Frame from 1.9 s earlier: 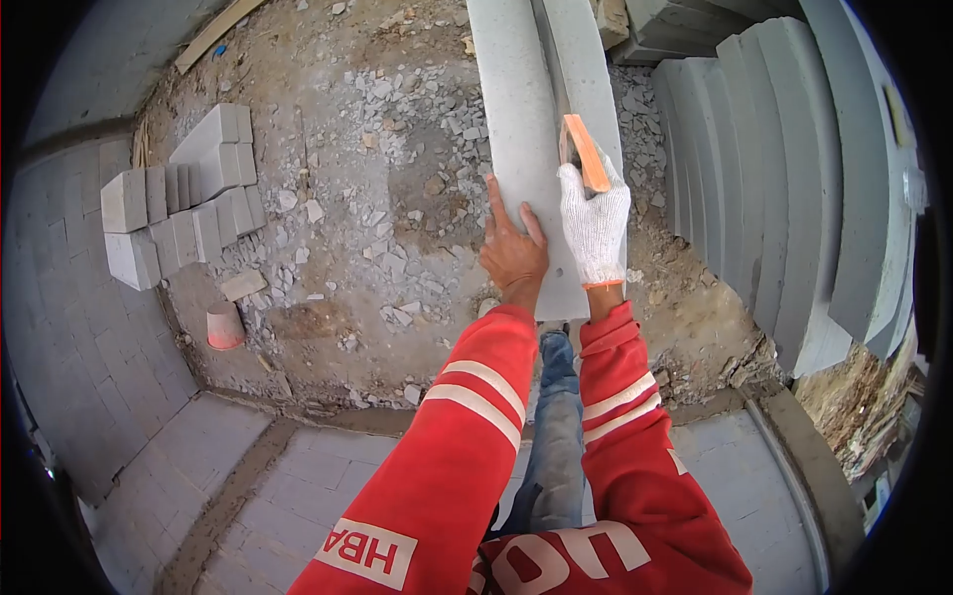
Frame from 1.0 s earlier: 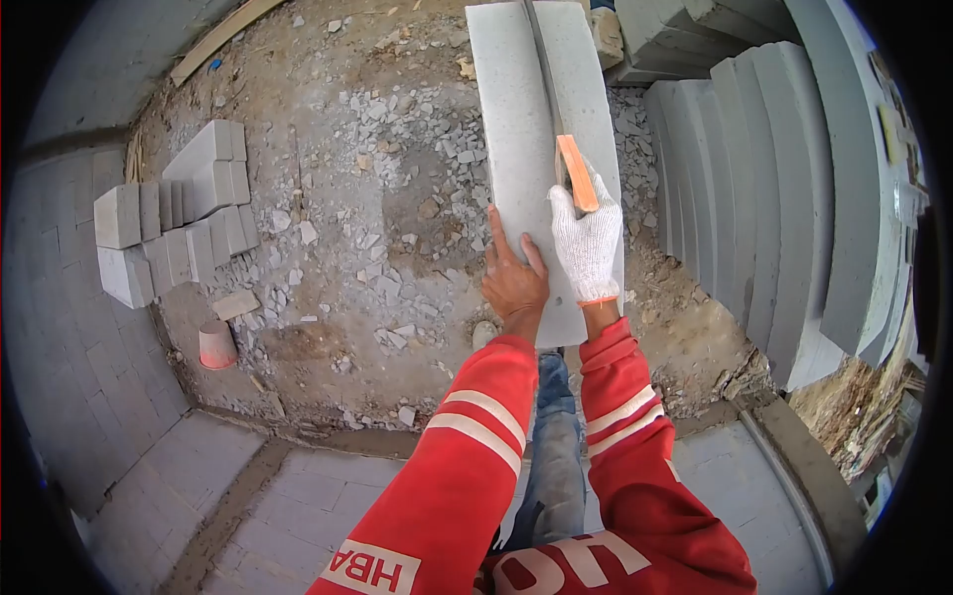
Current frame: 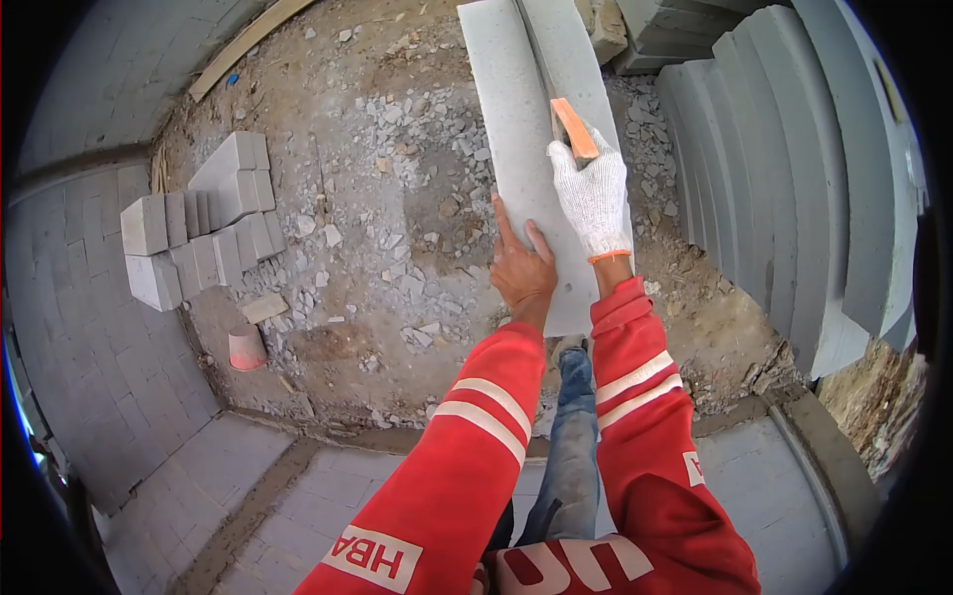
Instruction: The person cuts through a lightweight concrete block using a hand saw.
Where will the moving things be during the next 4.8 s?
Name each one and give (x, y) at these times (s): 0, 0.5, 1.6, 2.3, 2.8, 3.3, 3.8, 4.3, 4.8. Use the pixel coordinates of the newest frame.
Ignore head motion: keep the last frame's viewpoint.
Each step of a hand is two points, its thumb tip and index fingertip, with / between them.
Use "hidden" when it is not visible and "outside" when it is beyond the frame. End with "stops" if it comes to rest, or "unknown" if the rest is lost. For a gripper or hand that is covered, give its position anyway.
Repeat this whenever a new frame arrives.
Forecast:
hand saw with orange handle: (551, 89) (578, 212) (561, 136) (550, 96) (556, 123) (583, 271) (588, 309) (585, 284) (586, 346)
left hand: (530, 225)/(491, 199) (529, 224)/(489, 196) (530, 226)/(490, 199) (531, 227)/(492, 199) (530, 222)/(491, 195) (532, 223)/(493, 198) (543, 215)/(492, 189) (552, 213)/(488, 190) (553, 205)/(489, 182)
right hand: (555, 150)/(572, 119) (576, 280)/(597, 240) (569, 230)/(586, 197) (563, 176)/(572, 152) (566, 197)/(579, 169) (579, 358)/(598, 328) (579, 395)/(598, 364) (577, 374)/(592, 340) (577, 408)/(599, 380)

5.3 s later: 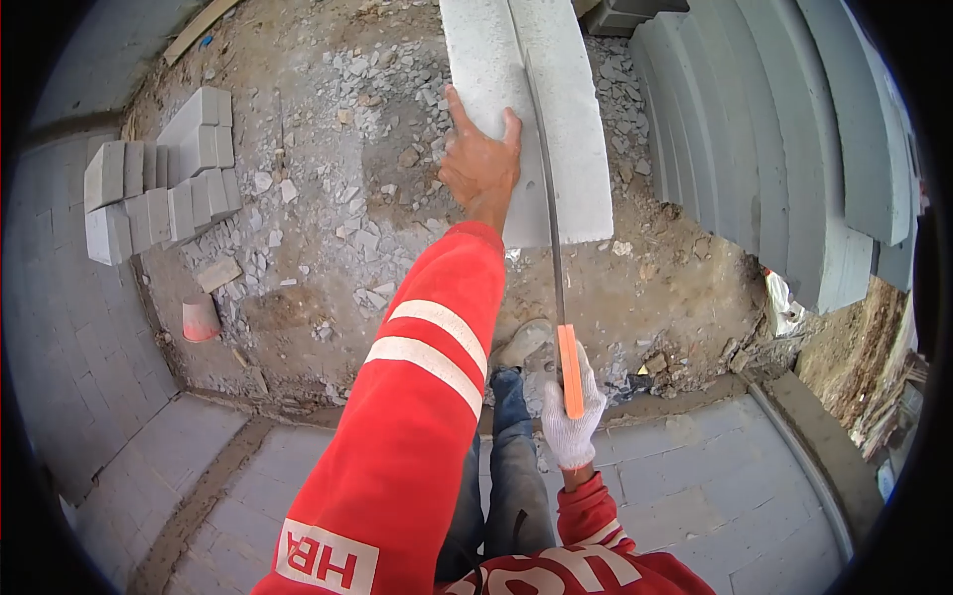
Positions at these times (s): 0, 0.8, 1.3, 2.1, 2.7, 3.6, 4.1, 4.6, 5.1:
hand saw with orange handle: (558, 280) (558, 266) (562, 272) (550, 158) (534, 66) (550, 189) (550, 161) (539, 93) (537, 83)
right hand: (555, 354)/(577, 317) (551, 352)/(573, 314) (550, 371)/(577, 331) (541, 264)/(572, 215) (532, 149)/(554, 118) (543, 290)/(573, 249) (545, 259)/(571, 215) (544, 167)/(561, 131) (545, 152)/(559, 118)

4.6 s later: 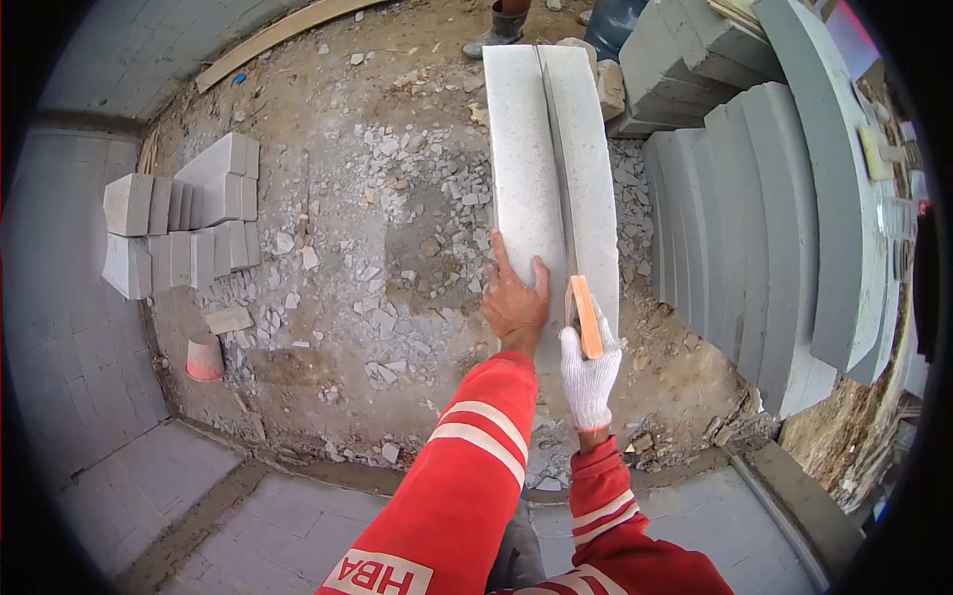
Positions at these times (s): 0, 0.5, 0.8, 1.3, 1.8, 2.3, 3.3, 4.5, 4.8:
hand saw with orange handle: (572, 250) (571, 240) (557, 148) (569, 217) (570, 309) (572, 324) (566, 392) (575, 322) (574, 353)
left hand: (535, 261)/(490, 230) (535, 264)/(490, 233) (536, 262)/(489, 231) (532, 259)/(488, 231) (533, 255)/(488, 229) (547, 254)/(490, 225) (554, 256)/(491, 224) (551, 260)/(489, 227) (550, 263)/(489, 233)
right hand: (568, 318)/(585, 286) (571, 306)/(585, 274) (563, 218)/(572, 200) (565, 305)/(584, 276) (563, 394)/(583, 360) (562, 408)/(585, 378) (556, 455)/(578, 428) (564, 404)/(586, 372) (562, 441)/(583, 411)

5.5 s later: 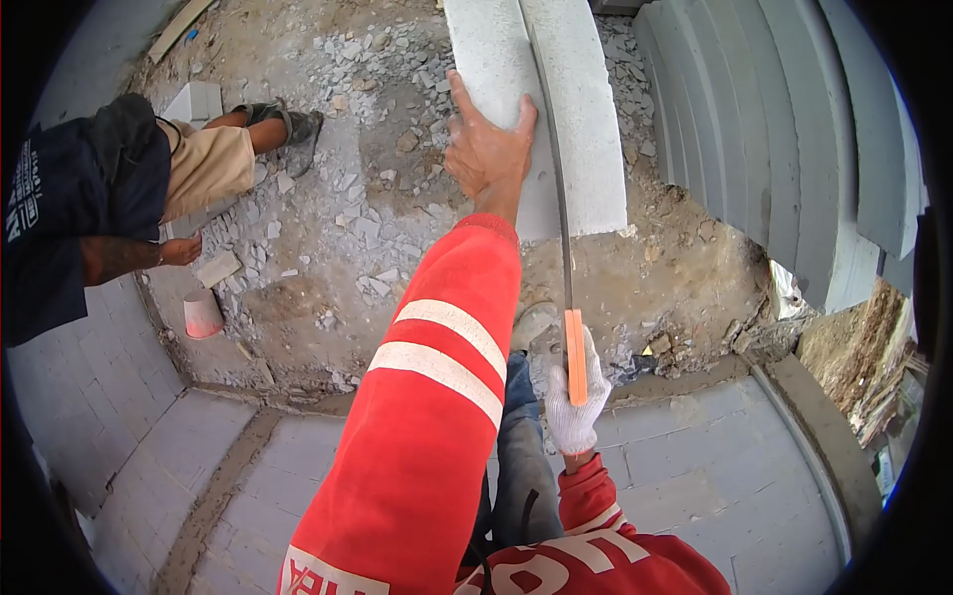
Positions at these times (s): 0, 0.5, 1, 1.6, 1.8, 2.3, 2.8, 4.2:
hand saw with orange handle: (567, 265) (569, 249) (567, 212) (572, 146) (560, 103) (556, 122) (561, 156) outside
right hand: (562, 349)/(584, 315) (566, 335)/(586, 296) (566, 317)/(590, 274) (569, 263)/(600, 213) (561, 211)/(589, 165) (562, 227)/(583, 186) (561, 262)/(587, 218) (543, 76)/(558, 56)

